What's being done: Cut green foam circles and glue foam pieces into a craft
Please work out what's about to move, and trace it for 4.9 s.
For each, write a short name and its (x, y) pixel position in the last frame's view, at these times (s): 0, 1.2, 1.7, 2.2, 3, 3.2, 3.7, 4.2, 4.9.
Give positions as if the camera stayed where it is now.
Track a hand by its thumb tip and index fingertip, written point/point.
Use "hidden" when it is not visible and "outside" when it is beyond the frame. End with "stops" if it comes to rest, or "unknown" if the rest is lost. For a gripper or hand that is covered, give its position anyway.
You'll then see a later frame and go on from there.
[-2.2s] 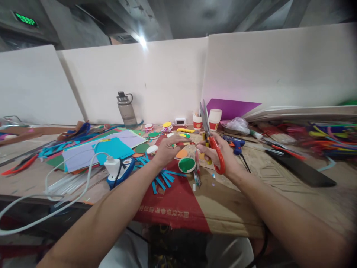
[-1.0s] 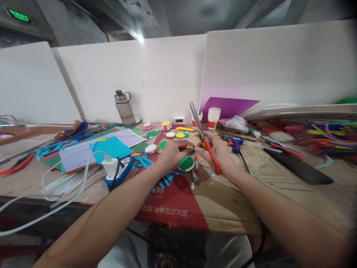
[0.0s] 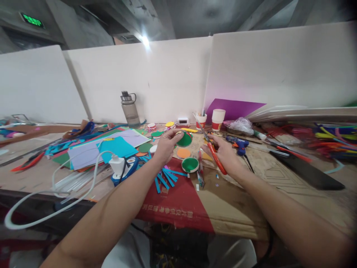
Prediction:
scissors with red and yellow handles: (211, 148) (211, 141) (215, 154) (213, 151) (209, 142) (211, 141) (204, 151) (199, 156) (199, 156)
green foam disc with red rim: (184, 138) (193, 150) (181, 140) (184, 137) (192, 139) (186, 141) (177, 135) (173, 133) (176, 134)
left hand: (185, 134)/(183, 133) (193, 137)/(201, 148) (177, 129)/(188, 133) (180, 132)/(187, 127) (188, 139)/(194, 138) (185, 137)/(192, 135) (174, 132)/(179, 128) (171, 130)/(178, 122) (174, 131)/(181, 123)
right hand: (200, 147)/(202, 137) (200, 145)/(203, 134) (214, 155)/(215, 150) unknown

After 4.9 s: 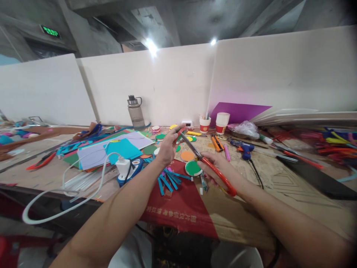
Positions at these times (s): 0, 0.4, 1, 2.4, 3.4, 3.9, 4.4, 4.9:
right hand: (194, 167)/(197, 167) (194, 166)/(198, 168) (198, 166)/(195, 168) (198, 167)/(202, 169) (198, 167)/(202, 169) (201, 161)/(208, 167) (202, 161)/(210, 170) (201, 162)/(211, 172)

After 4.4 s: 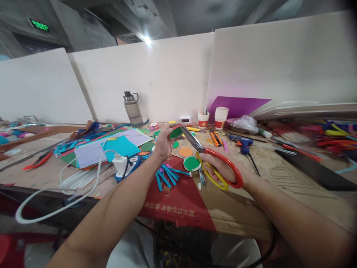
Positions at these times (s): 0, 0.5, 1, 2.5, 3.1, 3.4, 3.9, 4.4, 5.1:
right hand: (199, 157)/(207, 165) (198, 158)/(208, 168) (198, 157)/(207, 167) (196, 161)/(202, 166) (196, 163)/(202, 165) (195, 163)/(201, 166) (196, 163)/(198, 165) (199, 163)/(200, 165) (210, 150)/(207, 141)

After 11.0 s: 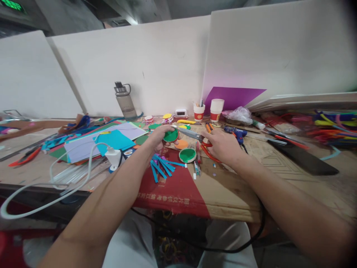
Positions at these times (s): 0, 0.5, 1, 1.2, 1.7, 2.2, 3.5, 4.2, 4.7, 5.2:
green foam disc with red rim: (170, 135) (170, 134) (171, 136) (171, 135) (172, 135) (172, 135) (171, 134) (173, 126) stops
left hand: (175, 130)/(176, 130) (175, 130)/(175, 130) (176, 131)/(176, 130) (175, 131)/(176, 130) (175, 131)/(176, 130) (175, 130)/(176, 130) (175, 130)/(176, 129) (173, 122)/(177, 119) (174, 125)/(177, 116) (174, 125)/(179, 118)
right hand: (210, 144)/(202, 135) (210, 145)/(202, 135) (208, 143)/(202, 135) (210, 143)/(201, 134) (211, 143)/(202, 135) (210, 145)/(201, 137) (210, 146)/(202, 138) (204, 144)/(201, 137) (192, 151)/(200, 155) (190, 152)/(200, 158)

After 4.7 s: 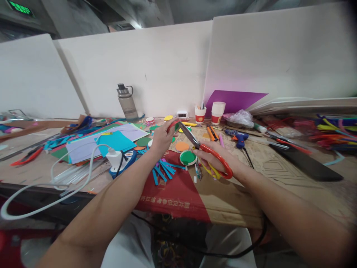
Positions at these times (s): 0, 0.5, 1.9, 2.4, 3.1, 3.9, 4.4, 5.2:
green foam disc with red rim: (174, 127) (173, 127) (174, 128) (174, 128) (175, 128) (171, 132) (174, 135) (173, 137)
left hand: (176, 127)/(179, 119) (176, 127)/(180, 120) (176, 128)/(180, 120) (176, 128)/(181, 120) (177, 128)/(181, 122) (174, 127)/(175, 127) (178, 130)/(178, 131) (178, 133)/(177, 134)
right hand: (193, 154)/(201, 158) (191, 155)/(201, 161) (190, 155)/(201, 161) (190, 156)/(200, 162) (191, 154)/(202, 164) (207, 147)/(204, 138) (207, 147)/(205, 141) (210, 147)/(206, 142)

